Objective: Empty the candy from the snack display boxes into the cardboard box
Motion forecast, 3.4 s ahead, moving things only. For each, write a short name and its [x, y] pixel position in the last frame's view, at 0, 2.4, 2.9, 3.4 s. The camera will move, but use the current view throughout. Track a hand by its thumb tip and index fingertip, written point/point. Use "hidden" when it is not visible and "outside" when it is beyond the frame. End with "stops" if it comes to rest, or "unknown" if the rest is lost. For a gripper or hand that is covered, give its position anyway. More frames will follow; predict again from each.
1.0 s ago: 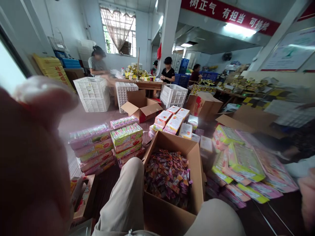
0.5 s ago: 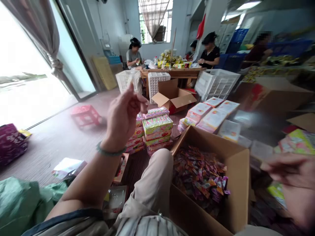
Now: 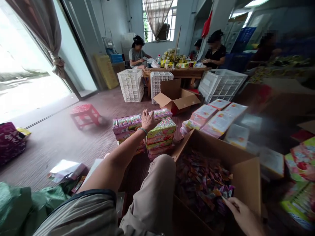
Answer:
green and pink candy display box: [161, 129] [225, 161] [226, 159] [218, 158]
right hand: [223, 198]/[225, 206] [239, 169]/[225, 166] [242, 167]/[229, 164] [221, 158]/[228, 154]

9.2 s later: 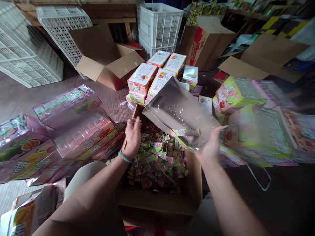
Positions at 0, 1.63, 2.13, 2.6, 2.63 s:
green and pink candy display box: [180, 115] hidden outside outside outside

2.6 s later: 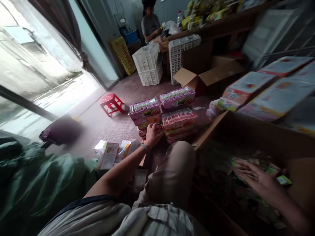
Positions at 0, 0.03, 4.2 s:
orange and red candy display box: [179, 119] [179, 119] [269, 157]
left hand: [163, 131]/[159, 124] [166, 129]/[162, 122] [232, 124]/[245, 132]

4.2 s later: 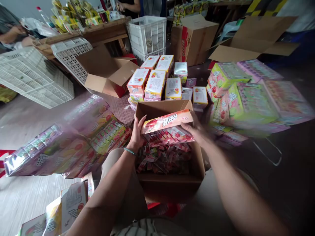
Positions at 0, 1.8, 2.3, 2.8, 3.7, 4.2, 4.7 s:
orange and red candy display box: [166, 124] [100, 180] stops
green and pink candy display box: [106, 136] [106, 136] [114, 137] [113, 121] [150, 149] [185, 141] [163, 130]
left hand: [135, 116]/[148, 116] [97, 148]/[89, 141] [116, 143]/[109, 134] [113, 120]/[115, 123] unknown
right hand: [185, 120]/[186, 111] [171, 123]/[170, 124] [164, 124]/[164, 126] [163, 124]/[162, 123] [159, 156]/[164, 162] [189, 113]/[189, 125] [197, 109]/[197, 115]

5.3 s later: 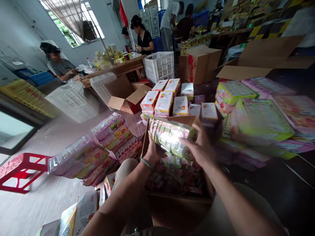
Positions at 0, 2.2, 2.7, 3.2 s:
green and pink candy display box: [171, 137] [134, 134] [87, 200] outside
left hand: [149, 132]/[163, 134] [111, 132]/[113, 130] unknown

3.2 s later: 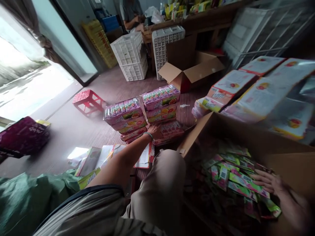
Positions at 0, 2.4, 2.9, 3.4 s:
orange and red candy display box: [167, 131] [234, 174] [247, 156] [258, 167]
left hand: [166, 137]/[163, 127] [227, 144]/[236, 150] unknown
right hand: [271, 175]/[254, 172] [308, 173]/[310, 182] outside/[283, 170] outside

